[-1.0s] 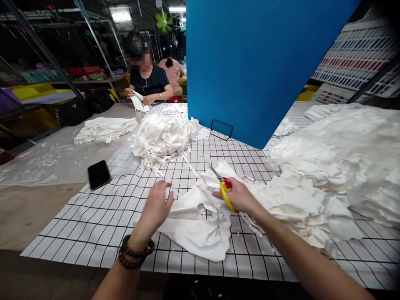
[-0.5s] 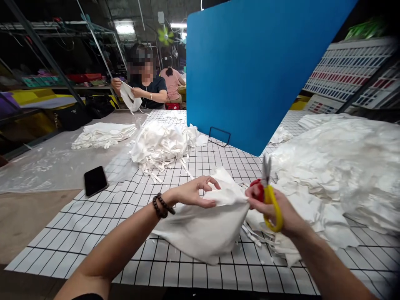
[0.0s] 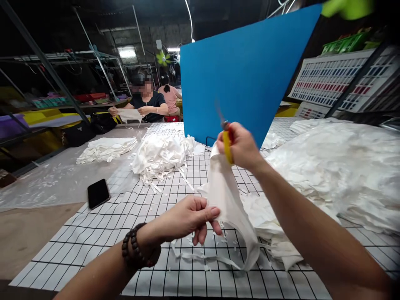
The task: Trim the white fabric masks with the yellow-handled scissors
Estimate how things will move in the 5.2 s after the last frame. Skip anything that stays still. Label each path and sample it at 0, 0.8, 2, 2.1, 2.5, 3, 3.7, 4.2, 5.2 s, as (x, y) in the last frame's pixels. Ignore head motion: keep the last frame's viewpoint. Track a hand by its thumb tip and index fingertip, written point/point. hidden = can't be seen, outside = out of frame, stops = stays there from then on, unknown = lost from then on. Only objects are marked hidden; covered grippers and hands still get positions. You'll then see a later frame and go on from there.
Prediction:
yellow and red handled scissors: (226, 136) (226, 220) (239, 245) (239, 245) (240, 246) (243, 250) (257, 209) (242, 211) (238, 190)
white fabric mask: (228, 200) (205, 206) (210, 206) (210, 206) (211, 206) (212, 206) (183, 197) (164, 190) (164, 190)
white fabric mask: (222, 187) (222, 187) (222, 187) (222, 187) (222, 187) (222, 187) (222, 187) (225, 195) (222, 212)
left hand: (221, 209)/(220, 225) (209, 234)/(214, 242) (218, 227)/(221, 237) (218, 227)/(222, 237) (218, 228)/(221, 239) (219, 227)/(222, 238) (166, 190)/(166, 187) unknown
right hand: (216, 146)/(220, 138) (212, 223)/(217, 218) (227, 255)/(240, 244) (228, 253)/(241, 245) (228, 254)/(244, 248) (232, 256)/(246, 255) (255, 211)/(259, 208) (237, 213)/(237, 210) (228, 196)/(231, 194)

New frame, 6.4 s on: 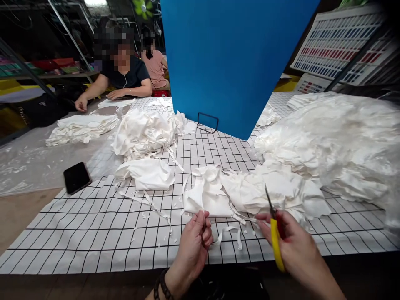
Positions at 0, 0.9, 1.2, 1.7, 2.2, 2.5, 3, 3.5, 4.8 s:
yellow and red handled scissors: (274, 223) (225, 206) (228, 219) (225, 222) (225, 224) (225, 224) (201, 172) (218, 159) (221, 200)
white fabric mask: (205, 195) (198, 189) (199, 188) (201, 187) (201, 188) (201, 188) (199, 204) (201, 204) (218, 220)
left hand: (202, 211)/(207, 214) (193, 205)/(199, 212) (199, 213)/(204, 218) (205, 215)/(209, 223) (203, 217)/(209, 225) (202, 217)/(209, 224) (210, 230)/(214, 241) (189, 217)/(188, 230) (211, 201)/(209, 213)
right hand: (255, 225)/(259, 214) (213, 211)/(219, 207) (224, 230)/(231, 219) (222, 228)/(230, 221) (219, 229)/(230, 226) (219, 230)/(234, 228) (198, 182)/(202, 172) (218, 165)/(218, 160) (215, 213)/(217, 204)

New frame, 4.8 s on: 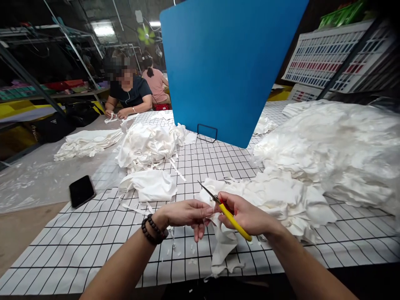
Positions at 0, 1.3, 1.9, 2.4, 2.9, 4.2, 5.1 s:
yellow and red handled scissors: (224, 209) (246, 232) (242, 234) (242, 236) hidden (250, 241) (255, 230)
white fabric mask: (222, 229) (218, 206) (216, 204) (215, 203) (216, 219) (150, 183) (150, 183)
left hand: (214, 210)/(213, 222) (223, 220)/(228, 229) (221, 222)/(226, 232) (218, 221)/(223, 231) (212, 221)/(214, 209) (203, 211)/(199, 200) (239, 228)/(239, 236)
right hand: (219, 223)/(220, 213) (235, 247)/(250, 234) (231, 245)/(246, 238) (234, 240)/(249, 240) unknown

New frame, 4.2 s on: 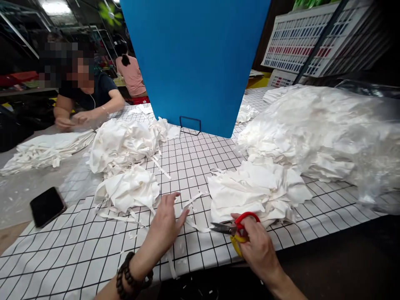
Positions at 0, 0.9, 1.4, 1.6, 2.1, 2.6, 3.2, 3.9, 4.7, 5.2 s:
yellow and red handled scissors: (236, 232) (240, 221) (260, 235) (255, 233) (253, 233) (254, 236) (278, 217) (258, 176) (218, 197) (225, 218)
white fabric mask: (236, 200) (235, 195) (239, 195) (239, 194) (238, 194) (237, 194) (238, 199) (204, 193) (181, 198) (180, 200)
left hand: (188, 210)/(183, 198) (223, 222)/(225, 230) (231, 214)/(235, 222) (233, 217)/(237, 226) (234, 219)/(238, 228) (233, 220)/(237, 228) (222, 217)/(225, 227) (160, 194)/(160, 203) (191, 215)/(202, 223) (198, 221)/(203, 222)
right hand: (238, 227)/(232, 222) (229, 218)/(232, 214) (253, 242)/(259, 232) (248, 242)/(255, 231) (246, 238)/(254, 233) (246, 239)/(256, 237) (258, 219)/(267, 216) (241, 180)/(249, 180) (213, 203)/(214, 198) (214, 222)/(211, 207)

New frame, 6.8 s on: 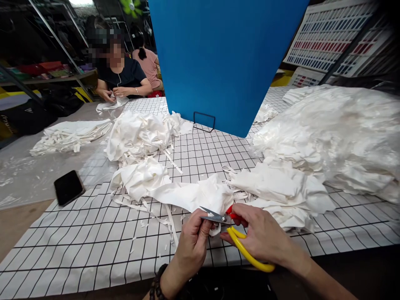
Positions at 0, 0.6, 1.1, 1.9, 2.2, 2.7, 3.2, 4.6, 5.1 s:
yellow and red handled scissors: (231, 226) (232, 227) (255, 205) (255, 173) (255, 180) (267, 222) (262, 220) (266, 207) (274, 237)
white fabric mask: (195, 195) (195, 195) (195, 195) (171, 190) stops
white fabric mask: hidden hidden hidden (245, 185) (243, 185) (234, 199) (233, 200) (238, 195) (244, 197)
left hand: (210, 220)/(216, 228) (209, 221)/(215, 228) (190, 208)/(196, 214) (227, 188)/(232, 200) (236, 182)/(231, 175) (204, 205)/(211, 206) (213, 201)/(217, 205) (241, 224)/(242, 229) (247, 221)/(248, 229)
right hand: (228, 232)/(236, 226) (227, 230)/(240, 231) (243, 214)/(253, 213) (244, 176)/(247, 174) (258, 182)/(257, 178) (265, 229)/(262, 224) (258, 223)/(259, 220) (245, 210)/(255, 212) (263, 247)/(274, 236)

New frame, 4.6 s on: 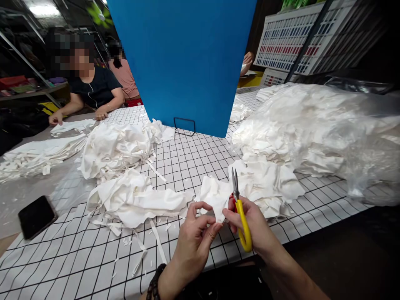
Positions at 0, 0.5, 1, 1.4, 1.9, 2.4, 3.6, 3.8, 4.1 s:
yellow and red handled scissors: (239, 204) (249, 231) (245, 234) (245, 236) (245, 239) (243, 219) (217, 195) (212, 251) (223, 189)
white fabric mask: (214, 197) (218, 198) (219, 199) (218, 199) (218, 199) (217, 201) (189, 189) (184, 201) (189, 191)
left hand: (218, 225)/(219, 230) (221, 221)/(224, 229) (223, 226)/(227, 233) (222, 227)/(227, 235) (221, 228)/(226, 237) (229, 245)/(234, 249) (171, 168)/(173, 163) (162, 175)/(163, 164) (190, 205)/(195, 202)
right hand: (220, 210)/(231, 210) (240, 243)/(249, 231) (238, 244)/(249, 233) (242, 241)/(250, 238) (238, 244)/(254, 245) (231, 218)/(232, 226) (200, 219)/(209, 212) (205, 260)/(202, 247) (228, 195)/(226, 190)

